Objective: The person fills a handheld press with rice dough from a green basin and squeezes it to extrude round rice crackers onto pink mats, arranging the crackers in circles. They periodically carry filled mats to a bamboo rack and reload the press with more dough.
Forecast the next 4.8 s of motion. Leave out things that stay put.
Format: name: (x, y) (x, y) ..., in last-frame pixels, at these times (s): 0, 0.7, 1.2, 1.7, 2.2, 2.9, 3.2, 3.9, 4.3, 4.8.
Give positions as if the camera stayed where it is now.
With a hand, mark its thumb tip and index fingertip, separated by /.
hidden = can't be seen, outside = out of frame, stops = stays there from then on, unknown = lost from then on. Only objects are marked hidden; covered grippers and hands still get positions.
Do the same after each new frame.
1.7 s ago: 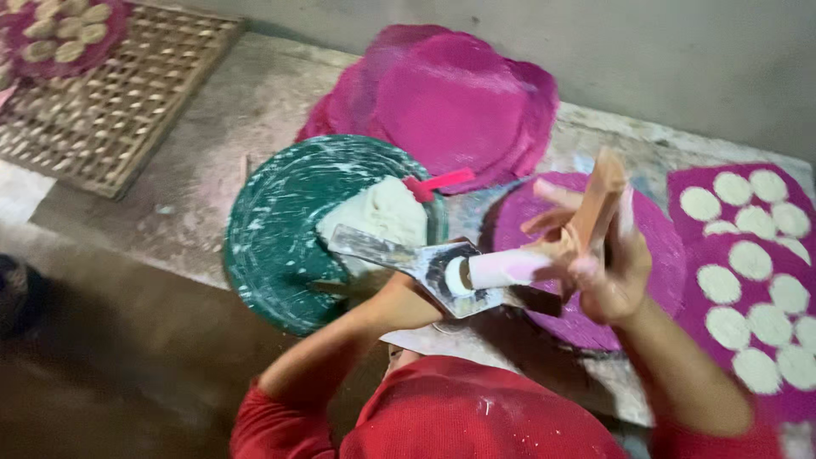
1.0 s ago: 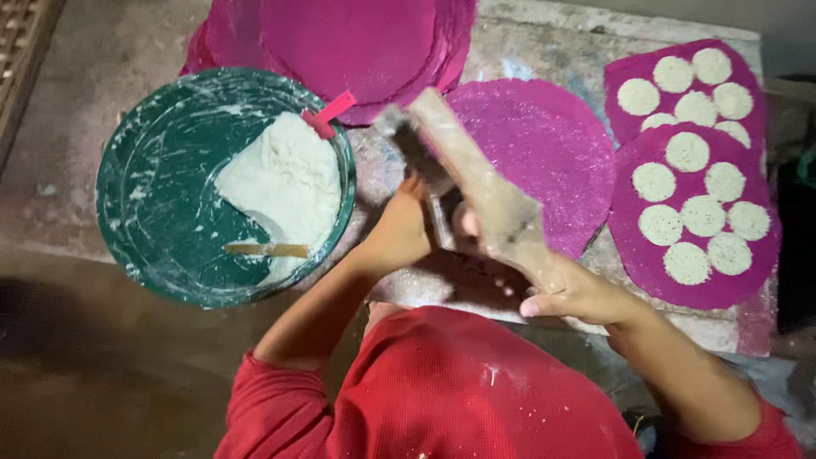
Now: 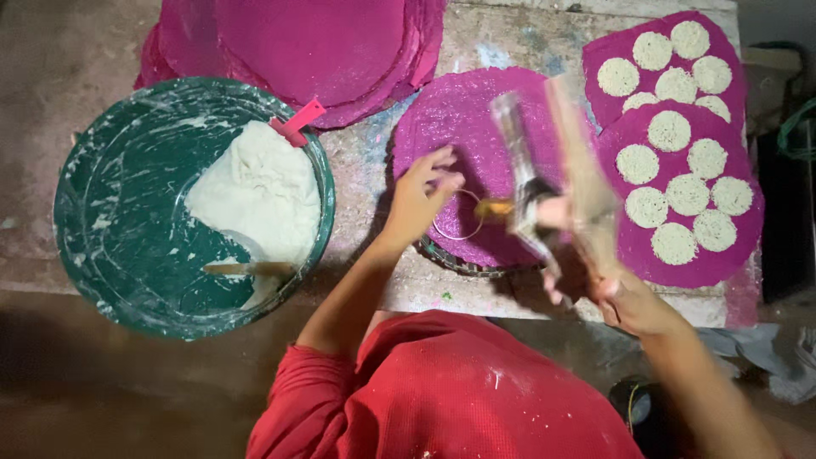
wooden dough press with brass nozzle: (555, 210) (461, 194) (477, 182) (468, 199) (470, 176) (628, 203) (659, 214) (609, 210) (477, 199) (442, 184)
white plastic ring: (456, 214) (454, 215) (454, 215) (454, 215) (454, 215) (460, 214) (436, 150) (447, 199) stops
left hand: (460, 179)/(450, 144) (362, 134)/(378, 136) (387, 114)/(405, 122) (390, 130)/(402, 136) (387, 109)/(401, 117) (457, 246)/(457, 172) (423, 162)/(396, 102) (444, 231)/(449, 220) (357, 114)/(402, 125) (335, 128)/(364, 148)
right hand: (595, 279)/(548, 244) (504, 209)/(522, 249) (515, 202)/(533, 232) (506, 208)/(529, 252) (506, 194)/(523, 217) (653, 269)/(599, 241) (680, 280)/(622, 249) (635, 270)/(580, 247) (526, 206)/(522, 249) (476, 188)/(502, 222)

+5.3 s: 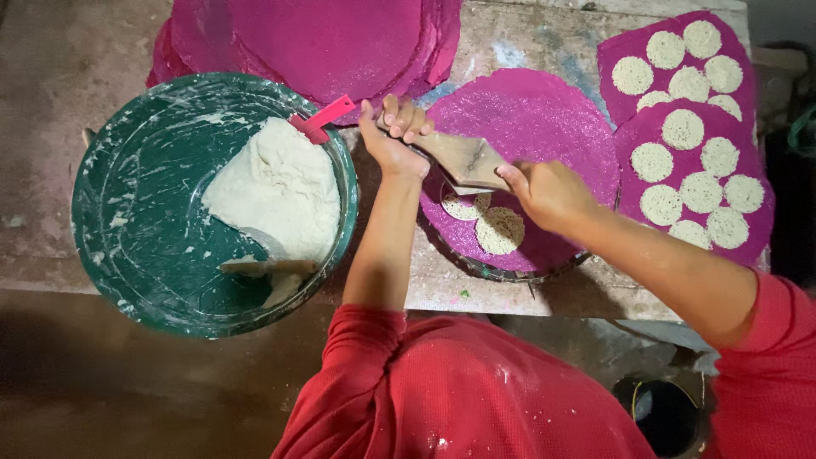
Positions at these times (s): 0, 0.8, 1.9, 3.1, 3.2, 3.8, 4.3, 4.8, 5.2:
wooden dough press with brass nozzle: (462, 162) (389, 338) (176, 240) (166, 205) (205, 204) (144, 213) (177, 204) (78, 235) (346, 220)
wooden-handled spatula: (268, 266) (268, 266) (268, 266) (290, 190) (281, 192) (203, 185) (262, 210) hidden hidden
left hand: (361, 97)/(386, 122) (389, 333)/(413, 306) (210, 278)/(215, 266) (192, 208)/(121, 175) (208, 208)/(158, 161) (193, 216)/(139, 195) (188, 212)/(122, 174) (115, 248)/(102, 227) (358, 273)/(364, 237)
right hand: (502, 167)/(511, 179) (463, 327)/(452, 252) (267, 221)/(263, 207) (316, 192)/(309, 182) (284, 198)/(303, 190) (266, 199)/(252, 179) (276, 212)/(273, 202) (292, 232)/(287, 223) (395, 156)/(319, 113)

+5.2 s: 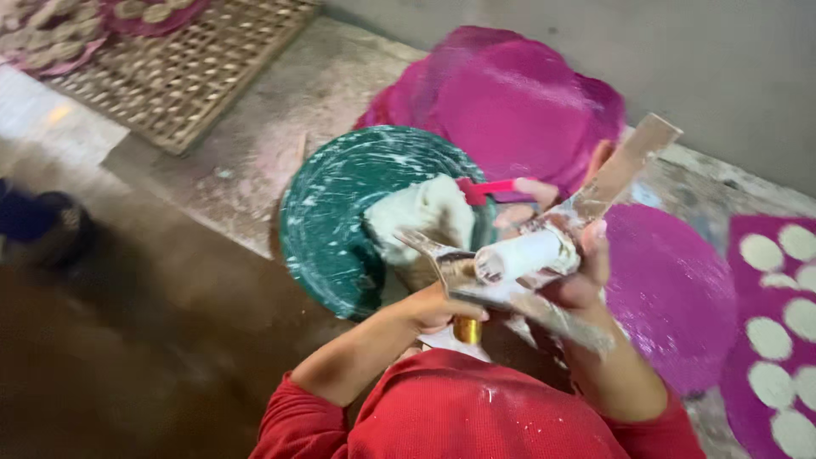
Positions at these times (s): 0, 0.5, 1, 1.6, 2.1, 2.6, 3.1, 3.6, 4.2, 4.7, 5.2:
wooden dough press with brass nozzle: (504, 265) (589, 321) (651, 302) (608, 275) (622, 277) (714, 301) (792, 375) (784, 378) (758, 366) (746, 354) (621, 272)
white plastic ring: (579, 291) (579, 291) (579, 291) (579, 291) (579, 291) (579, 292) (581, 278) (588, 270) (584, 279) (583, 275) hidden
left hand: (480, 315)/(493, 288) (574, 323)/(595, 309) (584, 225)/(653, 200) (553, 194)/(562, 213) (553, 211)/(573, 232) (556, 301)/(574, 256) (581, 305)/(586, 230) (549, 273)/(531, 224) (556, 291)/(565, 287) (566, 293)/(569, 288) (547, 179)/(578, 199)
right hand: (600, 229)/(532, 183) (623, 358)/(637, 320) (705, 341)/(659, 372) (647, 305)/(647, 341) (664, 308)/(655, 344) (741, 358)/(677, 332) (800, 436)/(715, 380) (791, 437)/(712, 379) (767, 426)/(689, 373) (764, 409)/(696, 364) (662, 294)/(652, 341)

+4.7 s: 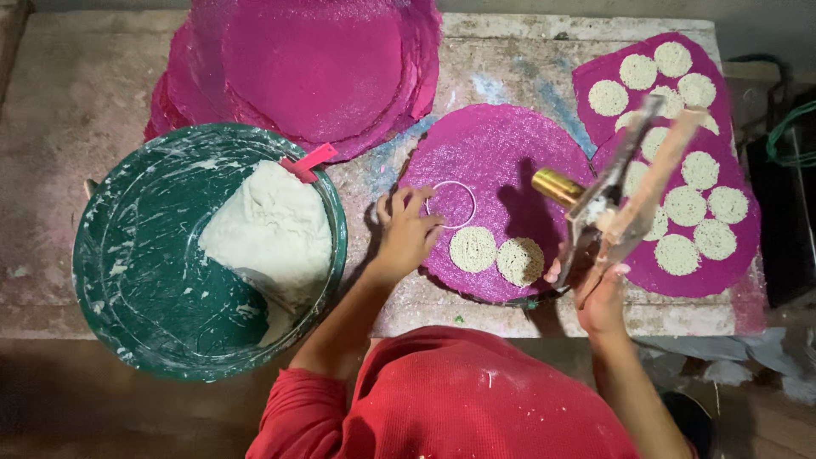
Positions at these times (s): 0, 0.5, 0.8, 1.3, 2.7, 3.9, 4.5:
wooden dough press with brass nozzle: (606, 217) (475, 191) (468, 190) (446, 193) (451, 165) (613, 195) (563, 223)
white plastic ring: (450, 204) hidden hidden hidden (449, 205) (450, 204) (475, 157)
left hand: (442, 229)/(444, 221) (363, 125)/(403, 135) (352, 138)/(380, 148) (346, 144)/(370, 156) (358, 113)/(383, 122) (447, 234)/(437, 162) (525, 273)/(561, 205)
right hand: (629, 263)/(574, 240) (518, 195)/(530, 239) (507, 180)/(517, 226) (481, 195)/(506, 222) (493, 167)/(504, 186) (635, 229)/(587, 237) (573, 286)/(593, 275)

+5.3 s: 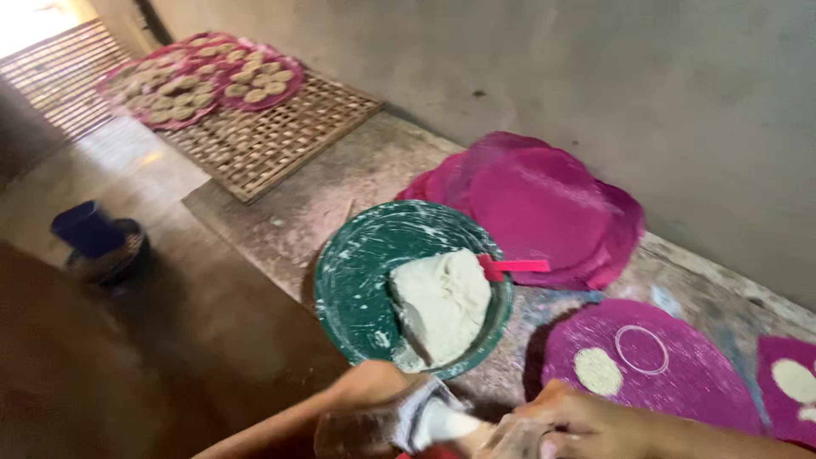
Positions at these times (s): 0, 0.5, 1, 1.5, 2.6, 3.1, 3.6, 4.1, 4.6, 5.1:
wooden dough press with brass nozzle: (453, 425) (371, 283) (345, 296) (348, 299) (418, 310) (405, 297) (403, 288) (376, 266) (369, 249) (532, 343)
wooden-handled spatula: hidden (409, 341) hidden hidden hidden (426, 306) (421, 301) (411, 301) (418, 305) (411, 317)
left hand: (415, 397)/(424, 388) (369, 327)/(376, 319) (364, 304)/(352, 290) (369, 302)/(352, 283) (434, 329)/(434, 297) (413, 321)/(409, 272) (414, 317)/(412, 272) (389, 278)/(377, 251) (380, 264)/(353, 229) (497, 385)/(512, 362)
right hand: (551, 444)/(521, 418) (431, 258)/(421, 230) (419, 332)/(420, 328) (450, 336)/(442, 316) (447, 331)/(444, 323) (441, 321)/(439, 311) (442, 311)/(440, 303) (429, 320)/(416, 290) (447, 327)/(433, 303) (617, 320)/(549, 270)

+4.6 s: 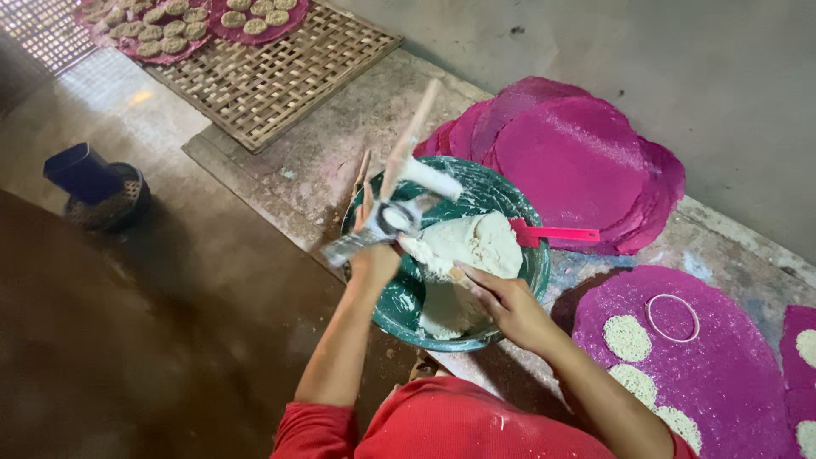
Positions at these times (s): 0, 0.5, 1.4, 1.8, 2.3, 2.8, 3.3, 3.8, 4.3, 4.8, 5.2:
wooden dough press with brass nozzle: (395, 208) (576, 315) (693, 426) outside outside outside outside (659, 412) (656, 345) (664, 337) (644, 344)
white plastic ring: (673, 317) (673, 317) (673, 317) (673, 317) (673, 317) (673, 317) (624, 348) (627, 356) stops
wooden-handled spatula: (446, 268) (439, 280) (427, 302) stops
left hand: (407, 224)/(378, 185) (531, 353)/(547, 330) (679, 413)/(710, 392) (606, 274)/(609, 258) (582, 325)/(583, 321) (582, 371)/(547, 330) (591, 364)/(596, 357) (631, 284)/(682, 302) (587, 250)/(600, 257) (607, 246)/(618, 255) (595, 251)/(605, 260)
right hand: (478, 292)/(464, 267) (691, 302)/(605, 240) outside outside outside outside outside outside (701, 376)/(684, 432) (700, 372)/(691, 409) (679, 372)/(670, 420)

